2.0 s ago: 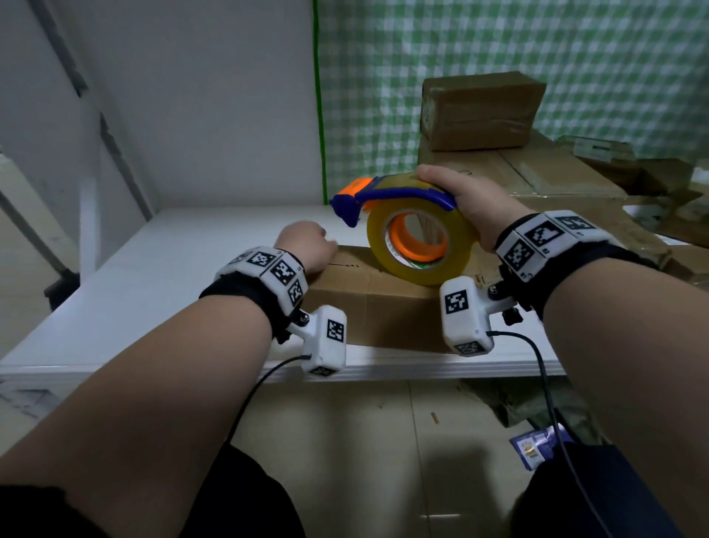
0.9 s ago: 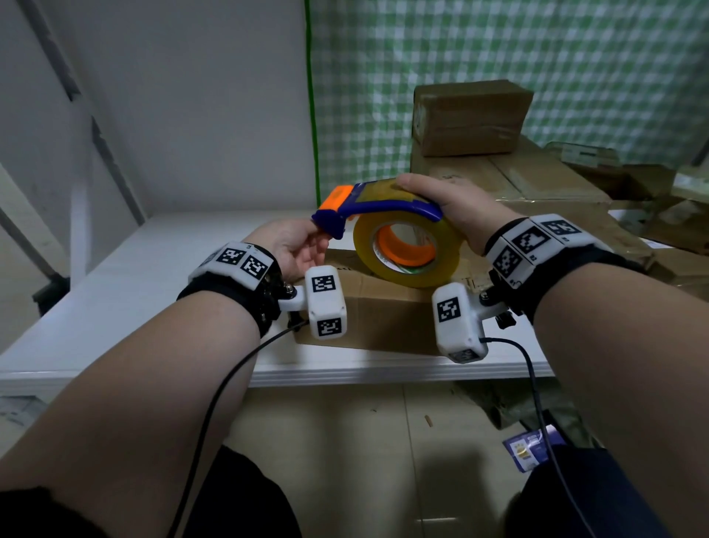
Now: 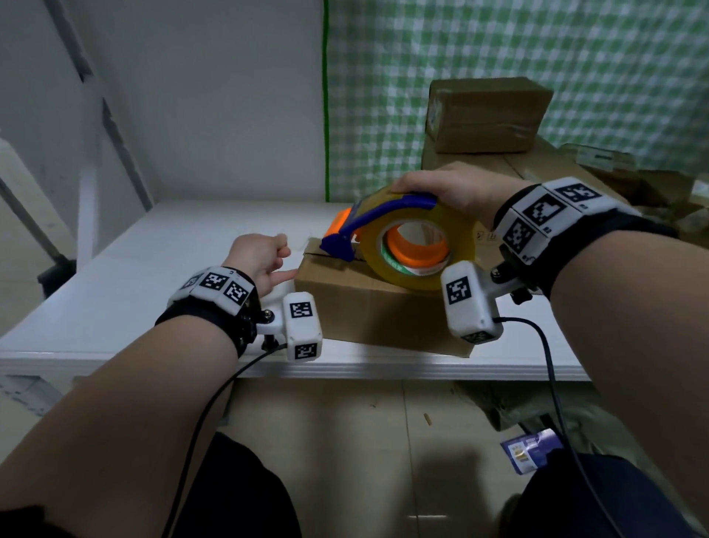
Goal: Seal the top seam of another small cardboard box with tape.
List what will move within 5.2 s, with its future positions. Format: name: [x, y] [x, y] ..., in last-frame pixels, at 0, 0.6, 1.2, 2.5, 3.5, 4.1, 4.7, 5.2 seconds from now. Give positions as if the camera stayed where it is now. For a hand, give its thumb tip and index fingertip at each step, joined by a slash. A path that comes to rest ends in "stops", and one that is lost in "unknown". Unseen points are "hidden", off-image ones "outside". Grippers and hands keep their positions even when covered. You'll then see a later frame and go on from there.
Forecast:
blue and orange tape dispenser: [405, 237] [378, 235] [371, 235] [363, 247] [364, 251] [367, 244] [383, 235] [427, 236]
left hand: [287, 240]/[289, 245] [279, 250]/[282, 253] [289, 271]/[289, 275] [292, 276]/[294, 288] [299, 252]/[328, 262] [318, 260]/[327, 255] [349, 273]/[329, 247] [346, 273]/[328, 247]
right hand: [384, 186]/[399, 212] [358, 187]/[366, 206] [337, 189]/[369, 205] [338, 199]/[370, 198] [338, 196]/[369, 204] [352, 172]/[378, 189] [362, 175]/[397, 189] [417, 182]/[423, 206]

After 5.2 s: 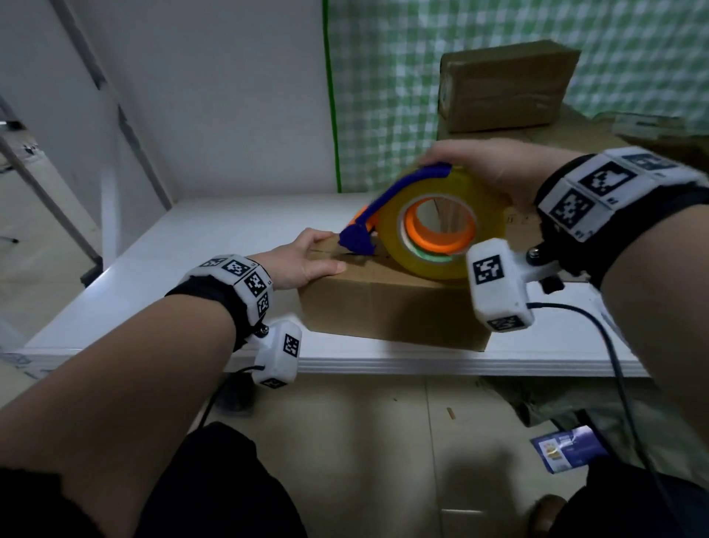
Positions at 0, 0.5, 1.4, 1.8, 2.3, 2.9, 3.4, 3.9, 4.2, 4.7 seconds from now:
blue and orange tape dispenser: [427, 223] [457, 227] [462, 222] [519, 242] [521, 247] [492, 250] [555, 285] [491, 300] [495, 307] [501, 321]
small long cardboard box: [393, 297] [394, 299] [379, 296] [384, 291] [392, 298] [369, 300] [375, 291] [337, 277] stops
left hand: [348, 265]/[331, 240] [381, 285]/[375, 250] [360, 294]/[368, 250] [371, 297]/[375, 238] [445, 310]/[425, 244] [392, 311]/[399, 252] [387, 309]/[405, 236] [419, 324]/[417, 233] [408, 319]/[421, 233] [437, 311]/[422, 238]
right hand: [412, 163]/[421, 190] [439, 166]/[446, 194] [443, 163]/[457, 195] [485, 189]/[504, 214] [502, 191]/[517, 216] [473, 189]/[474, 218] [547, 234]/[552, 256] [495, 248]/[500, 283] [513, 264]/[497, 275] [492, 268]/[503, 302]

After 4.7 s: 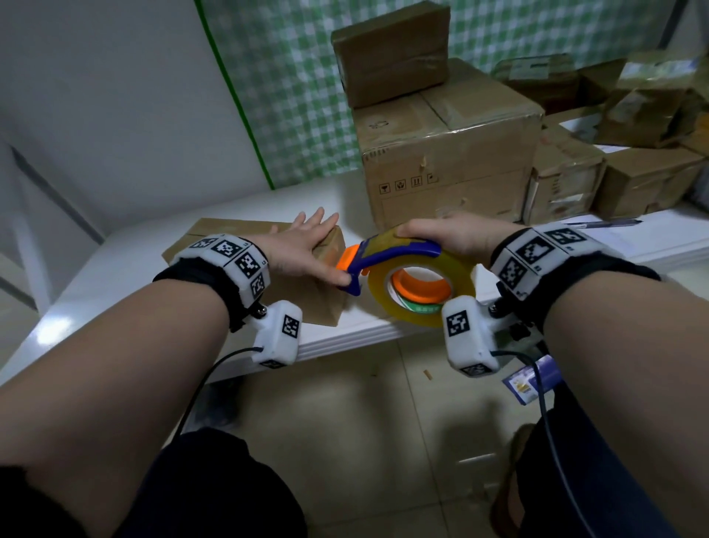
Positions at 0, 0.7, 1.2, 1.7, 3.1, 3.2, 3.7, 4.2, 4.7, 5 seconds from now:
blue and orange tape dispenser: [410, 277] [395, 279] [429, 272] [436, 274] [385, 196] [373, 199] [362, 214] [360, 208] [368, 215] [369, 220]
small long cardboard box: [260, 268] [258, 263] [277, 251] [293, 246] [313, 258] [317, 256] [318, 260] [310, 253] stops
left hand: [354, 282]/[337, 217] [334, 255]/[341, 222] [333, 274]/[358, 238] [356, 261]/[364, 233] [290, 182]/[300, 207] [278, 180]/[298, 213] [311, 280]/[305, 243] [269, 219]/[279, 215] [286, 214]/[285, 217] [278, 222]/[271, 222]
right hand: [390, 230]/[410, 259] [385, 233]/[392, 249] [396, 233]/[439, 250] [398, 240]/[437, 252] [376, 131]/[405, 161] [362, 137]/[386, 168] [348, 151]/[367, 179] [351, 150]/[364, 176] [353, 159]/[368, 182] [342, 167]/[362, 186]

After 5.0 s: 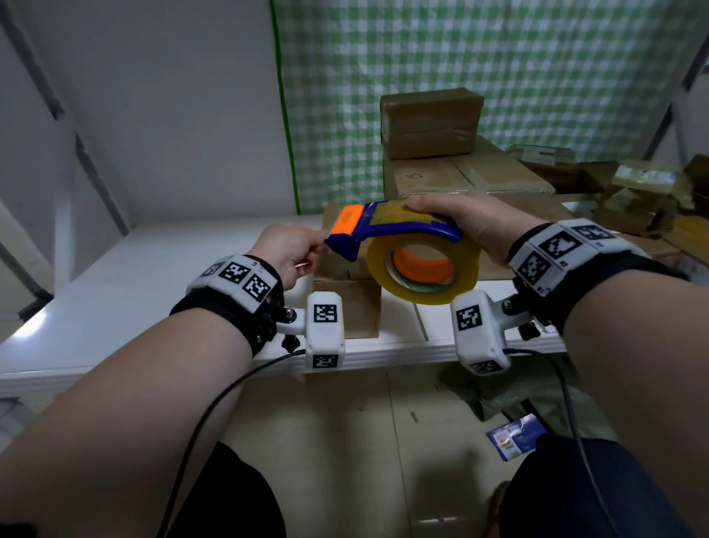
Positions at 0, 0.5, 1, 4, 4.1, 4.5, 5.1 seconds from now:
blue and orange tape dispenser: [412, 250] [430, 258] [420, 261] hidden [388, 259] [375, 271] [385, 278]
small long cardboard box: [350, 273] [350, 273] [350, 273] [334, 271] [337, 270] [332, 261] [339, 259]
left hand: [326, 239]/[322, 238] [299, 265]/[294, 272] [294, 267]/[291, 284] [321, 267]/[334, 254] [334, 300]/[344, 261] [307, 286]/[332, 251] [300, 285]/[324, 241]
right hand: [401, 203]/[408, 221] [397, 214]/[420, 233] [390, 217]/[419, 231] unknown

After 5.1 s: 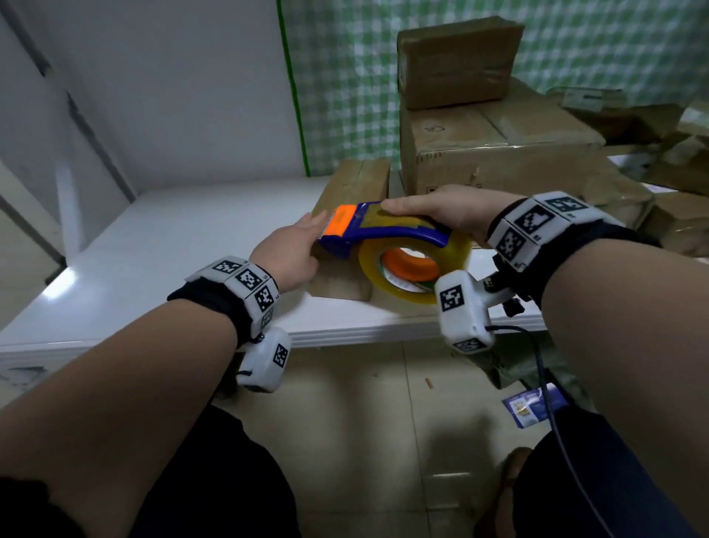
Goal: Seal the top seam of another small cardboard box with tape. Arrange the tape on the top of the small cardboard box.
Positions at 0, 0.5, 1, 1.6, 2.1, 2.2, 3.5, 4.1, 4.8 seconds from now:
blue and orange tape dispenser: [399, 250] [515, 257] [480, 261] [493, 280] [529, 284] [539, 287] [474, 262] [450, 283] [394, 288]
left hand: [307, 257]/[332, 207] [318, 255]/[334, 211] [343, 236]/[346, 219] [360, 230]/[353, 207] [361, 230]/[354, 206] [363, 231]/[354, 207] [367, 254]/[363, 200] [378, 212]/[363, 213] [354, 261]/[366, 214]
right hand: [378, 207]/[401, 232] [444, 218]/[460, 237] [420, 221]/[444, 243] [429, 237]/[435, 265] [449, 238]/[452, 265] [455, 240]/[460, 267] [425, 234]/[449, 250] [436, 299]/[470, 288] [377, 263]/[364, 230]

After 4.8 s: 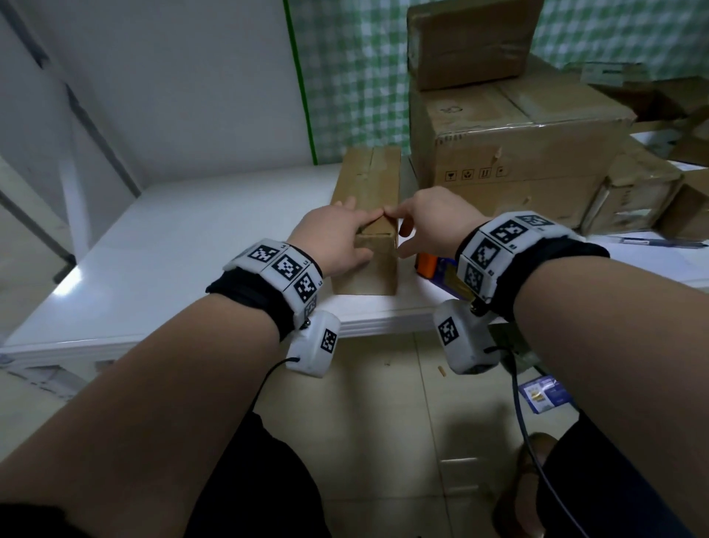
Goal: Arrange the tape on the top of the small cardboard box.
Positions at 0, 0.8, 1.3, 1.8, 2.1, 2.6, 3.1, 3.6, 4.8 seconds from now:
left hand: [374, 250]/[385, 201] [369, 252]/[381, 205] [355, 266]/[377, 204] [313, 261]/[368, 219] [335, 266]/[367, 215] [348, 264]/[371, 216] [357, 241]/[363, 221] [374, 234]/[356, 224] [393, 253]/[376, 218]
right hand: [398, 252]/[382, 218] [378, 254]/[396, 228] [374, 238]/[391, 217] [360, 242]/[407, 234] [359, 229]/[405, 233] [358, 227]/[407, 235] [382, 205]/[401, 230] [375, 238]/[392, 214] [400, 262]/[391, 207]

